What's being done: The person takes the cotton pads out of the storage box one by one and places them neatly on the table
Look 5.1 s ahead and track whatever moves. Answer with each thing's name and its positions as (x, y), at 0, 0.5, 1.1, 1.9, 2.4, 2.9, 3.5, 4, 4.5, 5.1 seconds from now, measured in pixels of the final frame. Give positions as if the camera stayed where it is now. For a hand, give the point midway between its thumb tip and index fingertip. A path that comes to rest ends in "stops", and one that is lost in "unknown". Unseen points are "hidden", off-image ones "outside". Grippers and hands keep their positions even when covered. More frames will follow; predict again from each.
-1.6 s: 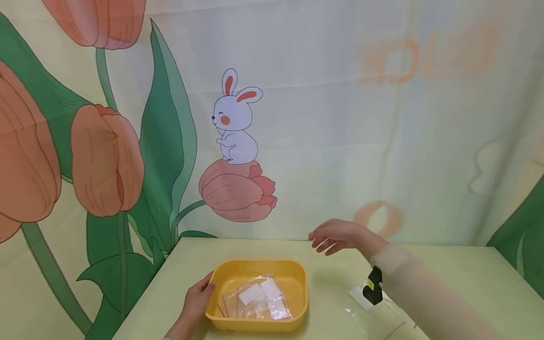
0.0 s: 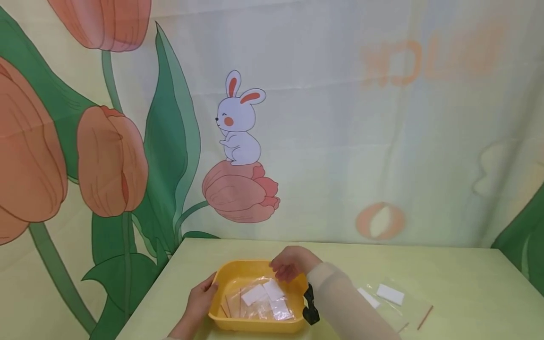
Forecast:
cotton pad in clear zip bag: (272, 292) (272, 291) (259, 296) (259, 292) (263, 286) (272, 284) (284, 275) (300, 267) (322, 254) (350, 257)
right hand: (266, 258) (268, 264) (261, 269) (260, 262) (262, 256) (268, 253) (280, 244) (295, 234) (316, 224) (342, 228)

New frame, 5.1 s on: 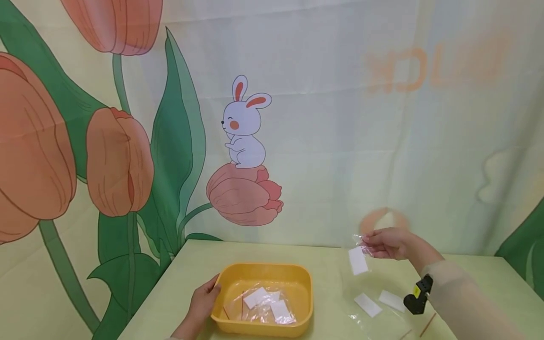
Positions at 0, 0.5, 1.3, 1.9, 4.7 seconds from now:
cotton pad in clear zip bag: (353, 262) (374, 276) (393, 289) (406, 297) (421, 312)
right hand: (345, 232) (365, 248) unknown

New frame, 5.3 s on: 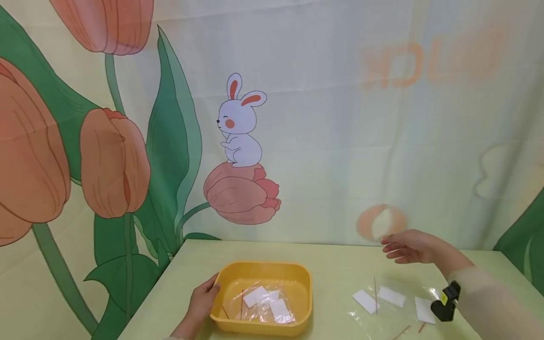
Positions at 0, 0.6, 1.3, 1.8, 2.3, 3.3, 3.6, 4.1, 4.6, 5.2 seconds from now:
right hand: (364, 235) (327, 227) (293, 228) (276, 243) (268, 257) (275, 272) (273, 277) (273, 283) (272, 278) (270, 272)

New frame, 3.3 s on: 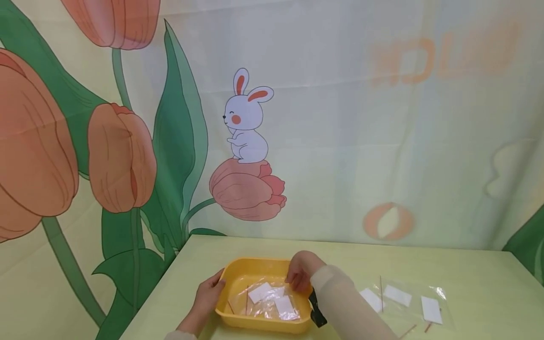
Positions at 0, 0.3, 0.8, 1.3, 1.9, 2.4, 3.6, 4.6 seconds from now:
cotton pad in clear zip bag: (282, 306) (282, 306) (279, 307) (280, 303) (280, 301) (281, 295) (285, 280) (319, 252)
right hand: (280, 269) (278, 274) (278, 280) (277, 275) (275, 269) (274, 261) (275, 246) (309, 222)

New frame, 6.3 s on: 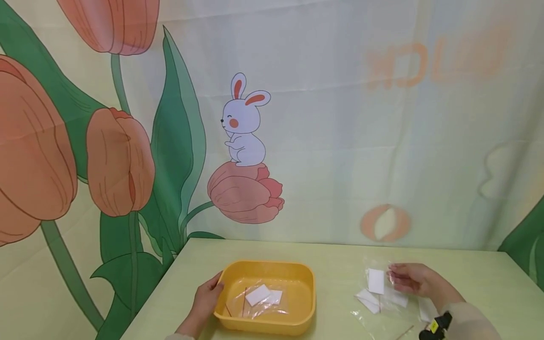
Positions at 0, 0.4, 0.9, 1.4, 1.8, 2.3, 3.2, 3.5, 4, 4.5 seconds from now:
right hand: (369, 257) (371, 261) (374, 265) stops

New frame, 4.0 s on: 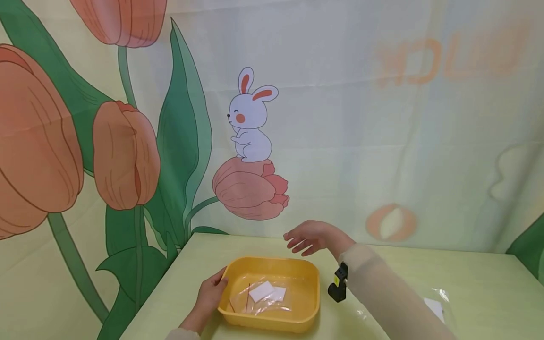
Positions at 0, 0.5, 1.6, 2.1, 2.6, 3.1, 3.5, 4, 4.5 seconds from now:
cotton pad in clear zip bag: (259, 293) (259, 293) (259, 293) (258, 293) (257, 294) (259, 291) (260, 287) (261, 279) (264, 266)
right hand: (277, 231) (266, 246) (265, 271) unknown

